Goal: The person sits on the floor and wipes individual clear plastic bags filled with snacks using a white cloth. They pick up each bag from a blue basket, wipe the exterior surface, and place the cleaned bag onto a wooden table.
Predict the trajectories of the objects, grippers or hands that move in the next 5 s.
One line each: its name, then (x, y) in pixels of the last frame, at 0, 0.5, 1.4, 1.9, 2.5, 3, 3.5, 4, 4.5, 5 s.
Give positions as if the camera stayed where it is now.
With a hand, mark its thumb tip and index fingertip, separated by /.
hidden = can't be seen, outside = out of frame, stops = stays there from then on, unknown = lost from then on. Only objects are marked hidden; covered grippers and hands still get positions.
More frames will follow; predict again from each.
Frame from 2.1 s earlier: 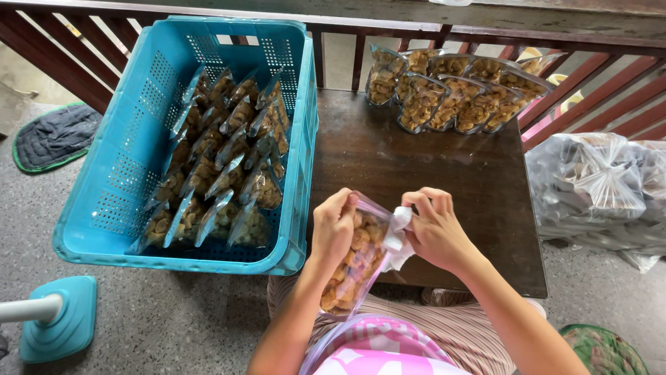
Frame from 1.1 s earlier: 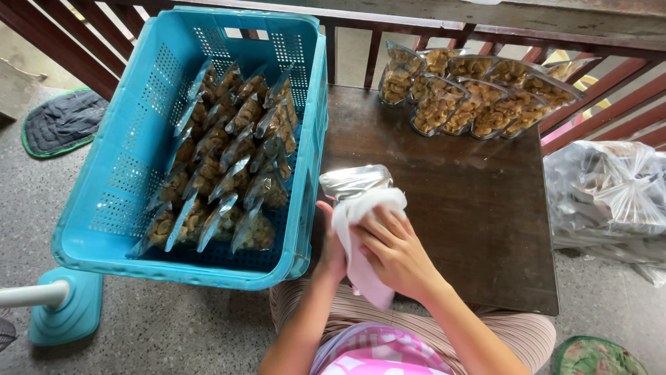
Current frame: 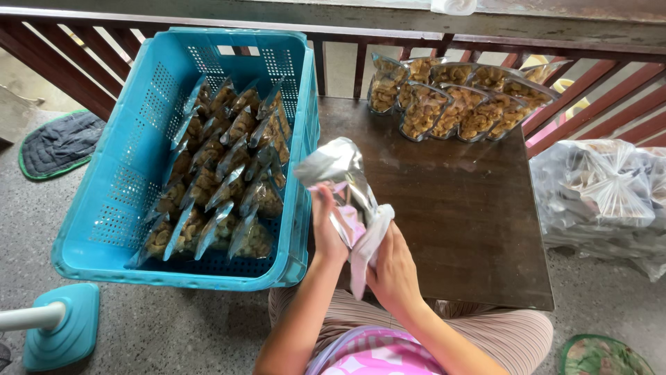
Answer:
white cloth: (368, 245) (373, 247) (389, 192) (415, 251) (414, 215) (419, 228) (434, 232) (408, 261) (366, 242) (412, 228)
clear snack bag: (341, 193) (346, 187) (375, 213) (388, 192) (397, 128) (396, 105) stops
left hand: (319, 187)/(332, 181) (322, 183)/(340, 174) (364, 204)/(375, 182) (370, 161)/(372, 153) (410, 123)/(386, 110) (430, 126)/(421, 120) (411, 206)/(423, 198) (400, 245)/(400, 237) (372, 180)/(365, 181) (258, 103)/(258, 105)
right hand: (363, 258)/(386, 214) (367, 258)/(392, 215) (379, 217)/(394, 174) (432, 225)/(443, 205) (416, 150)/(425, 123) (433, 183)/(430, 175) (451, 259)/(445, 241) (451, 279)/(425, 245) (381, 255)/(357, 227) (407, 203)/(405, 191)

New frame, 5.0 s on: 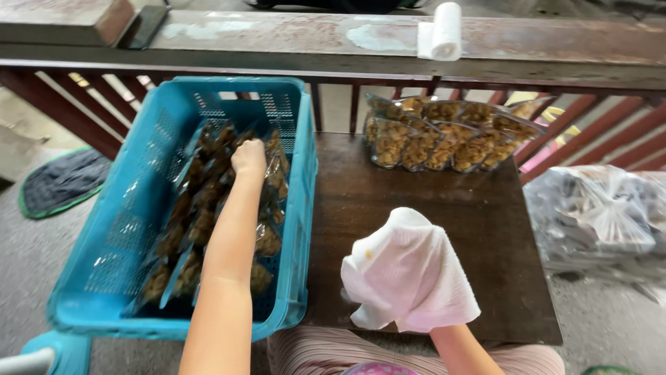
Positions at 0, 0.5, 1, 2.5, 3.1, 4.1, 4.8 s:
white cloth: (408, 273) (424, 277) (482, 317) (463, 322) (488, 317) (463, 291) (443, 295)
clear snack bag: hidden (275, 129) (404, 354) outside (407, 361) (414, 329) (428, 319)
left hand: (255, 146)/(255, 147) (259, 128)/(250, 134) (395, 271)/(391, 273) (436, 309)/(443, 300) (417, 299)/(420, 296) (413, 266)/(409, 253) (436, 362)/(423, 272)
right hand: (402, 248)/(400, 234) (424, 246)/(423, 240) (423, 309)/(445, 264) (467, 342)/(466, 325) (498, 326)/(485, 308) (467, 293)/(456, 289) (422, 296)/(424, 267)

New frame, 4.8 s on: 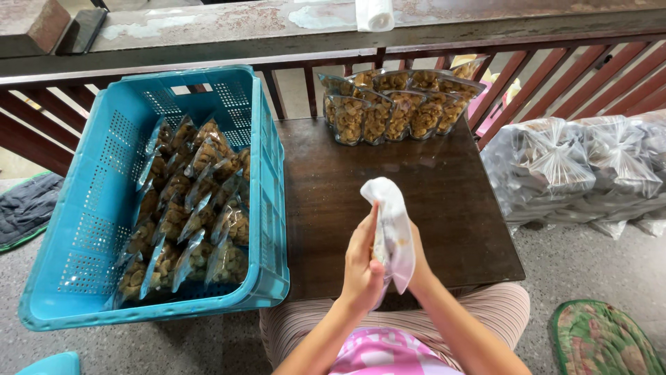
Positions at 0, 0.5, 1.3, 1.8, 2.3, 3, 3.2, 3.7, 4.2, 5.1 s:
white cloth: (393, 227) (385, 226) (409, 251) (366, 247) (376, 250) (367, 242) (368, 233) (371, 238) (348, 183) (297, 170)
clear snack bag: (379, 245) (356, 223) (364, 207) (361, 208) (371, 207) (316, 123) (312, 119) (313, 107) stops
left hand: (377, 264)/(369, 204) (384, 253)/(367, 210) (352, 204)/(363, 183) (344, 230)/(349, 203) (358, 220)/(357, 202) (297, 99)/(295, 95) (297, 97)/(294, 85) (308, 113)/(301, 105) (334, 170)/(332, 164) (197, 164)/(198, 161)
right hand: (374, 230)/(376, 208) (374, 236)/(380, 210) (402, 241)/(393, 227) (360, 239)/(381, 203) (362, 243)/(396, 202) (366, 224)/(361, 211) (368, 223)/(362, 208) (360, 219)/(365, 208) (367, 146)/(370, 143) (330, 117)/(304, 116)

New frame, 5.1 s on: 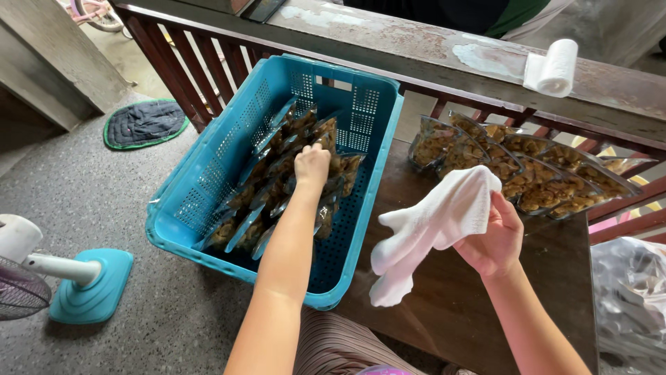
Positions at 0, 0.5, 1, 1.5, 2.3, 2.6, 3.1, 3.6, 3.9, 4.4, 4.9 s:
white cloth: (437, 224) (467, 238) (549, 353) outside outside (515, 347) (518, 340) (536, 342) (526, 328) (535, 341) (504, 330)
clear snack bag: (324, 138) (384, 125) (474, 369) outside outside outside outside outside outside outside (458, 362)
left hand: (319, 163)/(322, 161) (361, 107)/(360, 105) (464, 288)/(490, 282) (492, 340)/(490, 330) (502, 345)/(511, 340) (498, 341)/(509, 342) (504, 342)/(519, 342) (492, 328)/(514, 323) (495, 320)/(513, 314) (487, 312)/(500, 307) (486, 306)/(500, 300)
right hand: (499, 190)/(472, 178) (546, 250)/(526, 218) outside/(568, 337) (536, 371)/(529, 350) outside/(544, 354) (520, 366)/(515, 338) (527, 374)/(526, 342) (529, 374)/(547, 348) (543, 362)/(538, 329) outside/(524, 330) (516, 330)/(522, 311)

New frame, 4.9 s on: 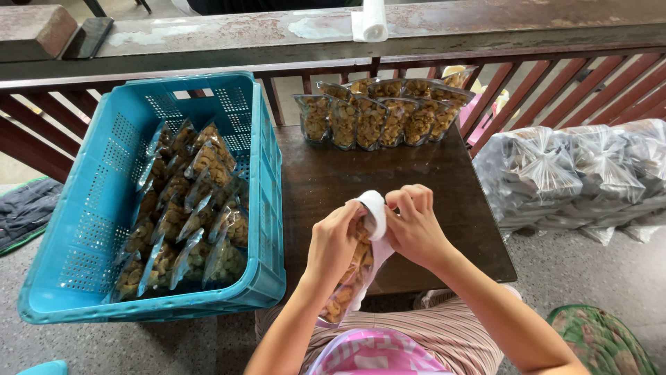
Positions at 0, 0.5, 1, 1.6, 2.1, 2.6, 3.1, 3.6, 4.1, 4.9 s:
white cloth: (377, 229) (376, 234) (415, 211) (373, 219) (368, 177) (372, 186) (385, 193) (386, 236) (371, 247) (376, 250)
clear snack bag: (351, 271) (356, 275) (371, 256) (354, 223) (364, 230) (363, 232) (361, 215) (323, 191) (346, 190) (338, 190)
left hand: (353, 217)/(358, 207) (361, 219)/(367, 209) (344, 196)/(352, 198) (345, 199)/(357, 182) (341, 232)/(355, 198) (359, 231)/(355, 200) (370, 230)/(357, 193) (305, 191)/(319, 183) (315, 199)/(351, 184) (320, 164)/(329, 160)
right hand: (386, 225)/(381, 208) (383, 228)/(378, 209) (416, 219)/(409, 210) (359, 249)/(352, 227) (367, 190)/(360, 189) (363, 207)/(360, 197) (368, 219)/(365, 205) (385, 253)/(387, 221) (353, 273)/(348, 231) (371, 232)/(371, 188)

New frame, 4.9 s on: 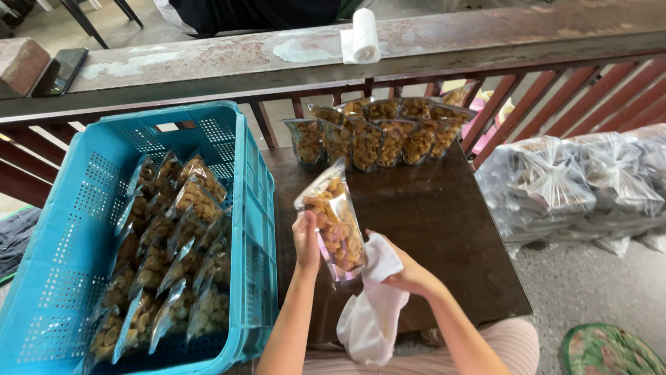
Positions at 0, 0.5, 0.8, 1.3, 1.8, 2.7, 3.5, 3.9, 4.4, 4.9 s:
white cloth: (375, 302) (355, 251) (341, 231) (349, 243) (352, 269) (285, 285) (334, 331) (445, 297) (442, 297) (412, 282)
clear snack bag: (333, 224) (324, 165) (311, 154) stops
clear snack bag: hidden hidden hidden hidden hidden hidden (170, 183) (373, 356) (373, 360) (377, 370)
left hand: (310, 210)/(321, 201) (310, 160)/(301, 152) (308, 143)/(287, 136) (349, 193)/(342, 190) (345, 246)/(347, 236) (204, 206)/(208, 197) (148, 184)/(122, 175) (380, 269)/(376, 278) (391, 283)/(382, 290) (384, 293)/(386, 285)
right hand: (368, 281)/(367, 230) (331, 169)/(340, 163) (310, 153)/(319, 135) (352, 189)/(349, 178) (382, 275)/(363, 250) (285, 255)/(272, 244) (294, 296)/(301, 276) (468, 267)/(438, 248) (429, 311)/(434, 279) (404, 299)/(402, 280)

